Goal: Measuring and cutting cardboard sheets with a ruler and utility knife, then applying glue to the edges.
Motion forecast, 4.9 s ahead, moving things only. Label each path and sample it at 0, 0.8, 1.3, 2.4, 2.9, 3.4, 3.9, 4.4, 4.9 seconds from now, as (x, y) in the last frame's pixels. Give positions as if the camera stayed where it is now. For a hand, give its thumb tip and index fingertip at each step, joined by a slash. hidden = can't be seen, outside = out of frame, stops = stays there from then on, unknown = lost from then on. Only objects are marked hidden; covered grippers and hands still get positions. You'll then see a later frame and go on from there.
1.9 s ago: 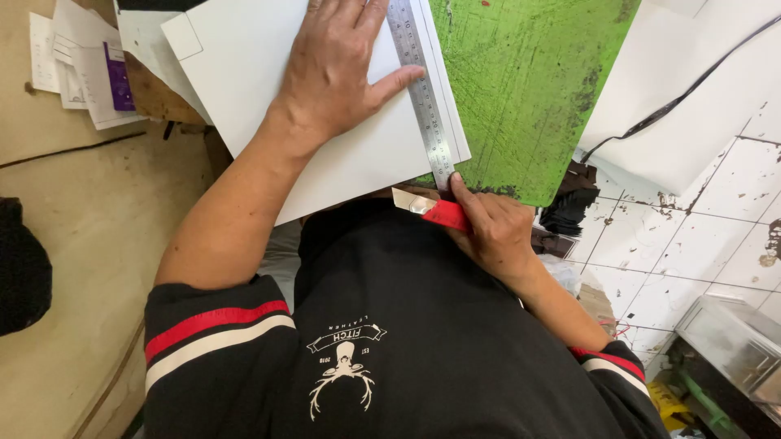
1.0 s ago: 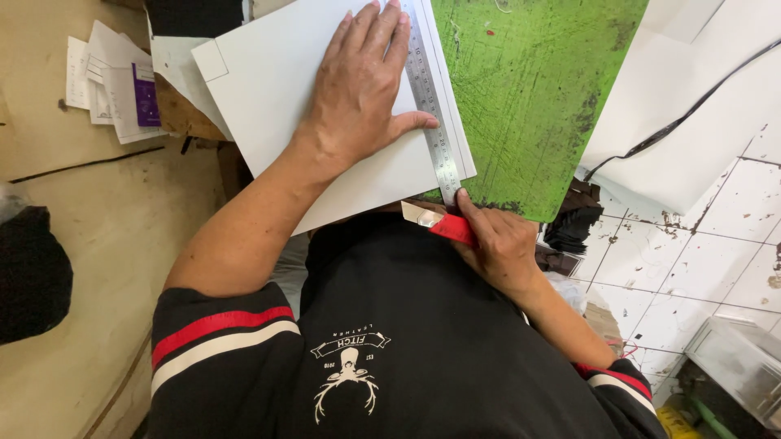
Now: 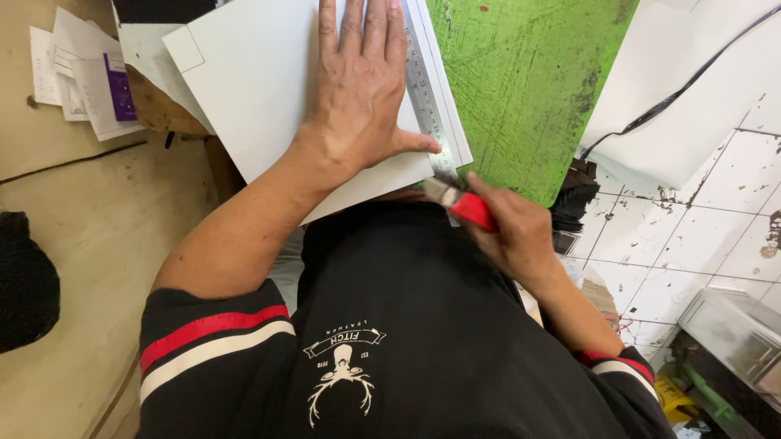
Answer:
large white cardboard sheet: (317, 85) (318, 78) (316, 82) hidden (326, 93) (316, 101) (316, 106) (309, 98) (316, 91)
steel ruler: (426, 95) (416, 78) (417, 82) hidden (426, 100) (420, 92) (438, 80) (524, 90) (512, 89)
red utility knife: (470, 209) outside outside (485, 218) (478, 99) (519, 239) (493, 192) (540, 201) (542, 224)
long white cardboard strip: hidden hidden hidden hidden (445, 98) (461, 196) (478, 172) (529, 214) (506, 216)
right hand: (460, 217)/(471, 177) (422, 51)/outside (417, 43)/outside (487, 257)/(499, 212) (448, 140)/(476, 131) (487, 260)/(505, 243) (466, 214)/(492, 198) (504, 214)/(539, 210) (494, 220)/(519, 193)

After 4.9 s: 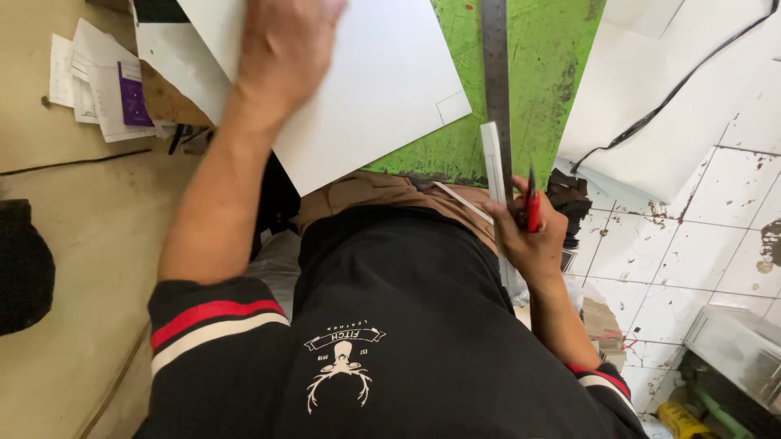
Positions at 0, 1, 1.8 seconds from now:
large white cardboard sheet: (315, 74) (326, 66) (340, 60)
steel ruler: (497, 79) (416, 107) (405, 58)
red utility knife: (533, 207) (490, 213) (475, 165)
long white cardboard strip: (498, 201) (443, 223) (435, 181)
right hand: (487, 205)/(510, 180) (461, 210)/(460, 204) (454, 164)/(454, 158)

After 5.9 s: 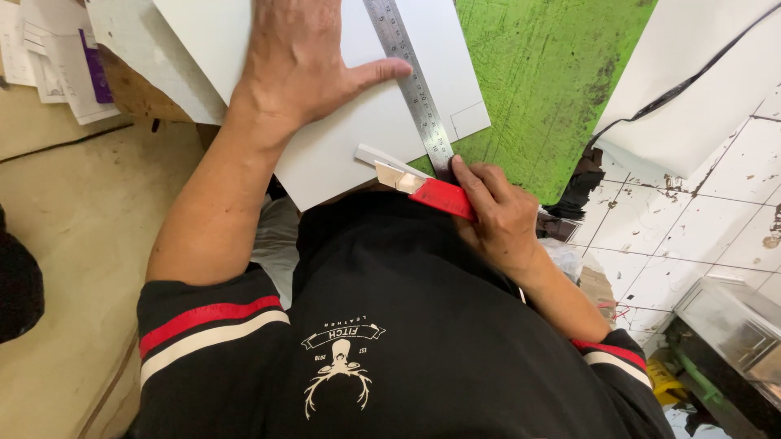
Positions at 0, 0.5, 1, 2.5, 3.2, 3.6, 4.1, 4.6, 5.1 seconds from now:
red utility knife: (439, 196) (441, 195) (444, 193) (496, 187) (467, 164) (463, 162) (461, 161) (461, 158) (483, 183)
long white cardboard strip: (371, 156) (369, 155) (369, 156) (417, 170) stops
right hand: (457, 208)/(459, 159) (457, 205)/(459, 159) (456, 204)/(459, 159) (478, 213)/(508, 169) (464, 204)/(481, 166) (463, 206)/(476, 169) (463, 209)/(473, 170) (466, 212)/(472, 166) (487, 232)/(493, 183)

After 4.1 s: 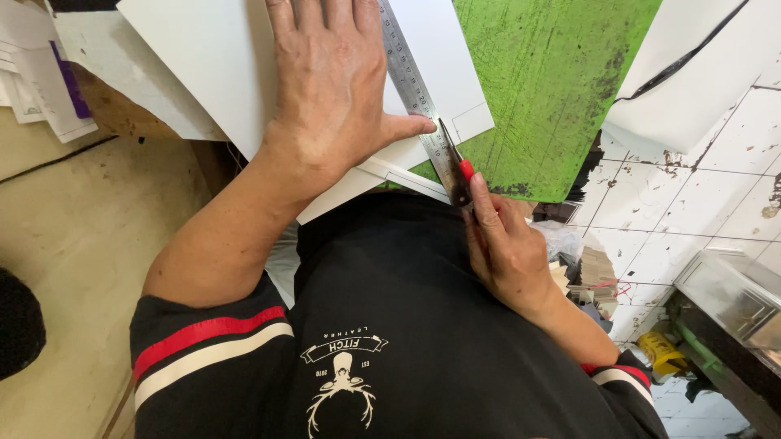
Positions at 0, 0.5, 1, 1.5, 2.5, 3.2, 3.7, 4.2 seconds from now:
large white cardboard sheet: (312, 73) (317, 77) (318, 70) (313, 48) (312, 40) (312, 46) (307, 47) (321, 55)
steel ruler: (414, 93) (415, 94) (417, 89) (402, 64) (394, 50) (392, 57) (393, 55) (388, 36)
red utility knife: (465, 169) (465, 167) (490, 193) (459, 14) outside outside outside (448, 113)
left hand: (435, 125)/outside (434, 123)/(355, 23) (439, 122)/outside (443, 130)/outside (438, 127)/outside (446, 119)/outside (451, 120)/outside (354, 57)/outside
right hand: (469, 217)/(478, 181) (472, 221)/(477, 178) (495, 243)/(500, 195) (464, 83)/(478, 3) outside (402, 42)/outside (406, 61)/outside (424, 158)/(470, 147)

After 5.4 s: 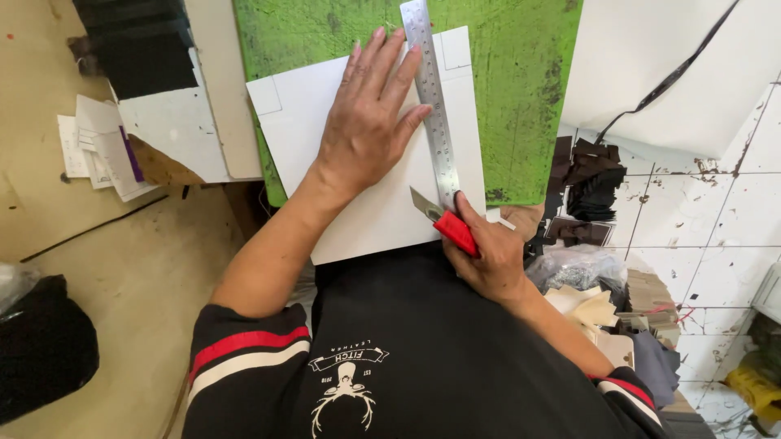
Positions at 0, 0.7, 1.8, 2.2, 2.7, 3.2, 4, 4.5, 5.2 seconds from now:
large white cardboard sheet: (373, 146) (369, 135) (368, 135) stops
red utility knife: (453, 229) (445, 227) (444, 227) (444, 228) (446, 229) (447, 228) (495, 111) (451, 77) (451, 103)
left hand: (429, 106)/(414, 52) (448, 138)/(421, 48) (447, 142)/(419, 46) (447, 144)/(418, 46) (447, 145)/(417, 47) (448, 145)/(418, 47) (444, 143)/(416, 46) stops
right hand: (446, 234)/(462, 197) (440, 235)/(456, 193) (438, 235)/(454, 193) (437, 235)/(454, 193) (439, 238)/(456, 196) (439, 236)/(457, 193) (484, 154)/(510, 101) (449, 121)/(463, 67) (452, 150)/(460, 94)

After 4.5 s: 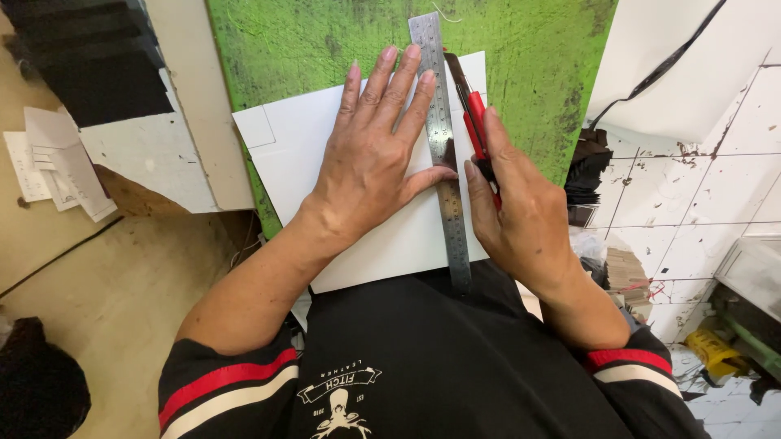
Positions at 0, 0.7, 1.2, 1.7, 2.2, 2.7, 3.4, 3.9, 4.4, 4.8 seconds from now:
large white cardboard sheet: (372, 171) (372, 170) (372, 169) (377, 176) (381, 187) (339, 168) (311, 118) stops
steel ruler: (442, 152) (442, 151) (443, 152) (443, 144) (574, 97) (541, 115) (537, 103) stops
red utility knife: (476, 122) (474, 150) (476, 165) (481, 250) (562, 199) (567, 206) (469, 203) (468, 199) (464, 190) (529, 167)
left hand: (456, 174)/(432, 75) (456, 173)/(433, 73) (458, 173)/(433, 73) (462, 174)/(409, 70) (341, 175)/(252, 165) (288, 112)/(265, 79) (418, 92)/(381, 34) stops
right hand: (470, 167)/(491, 115) (473, 197)/(486, 143) (477, 214)/(489, 166) (449, 270)/(489, 248) (528, 210)/(554, 209) (532, 218)/(553, 209) (471, 234)/(478, 201) (471, 231)/(476, 197) (472, 236)/(470, 198) (483, 193)/(531, 149)

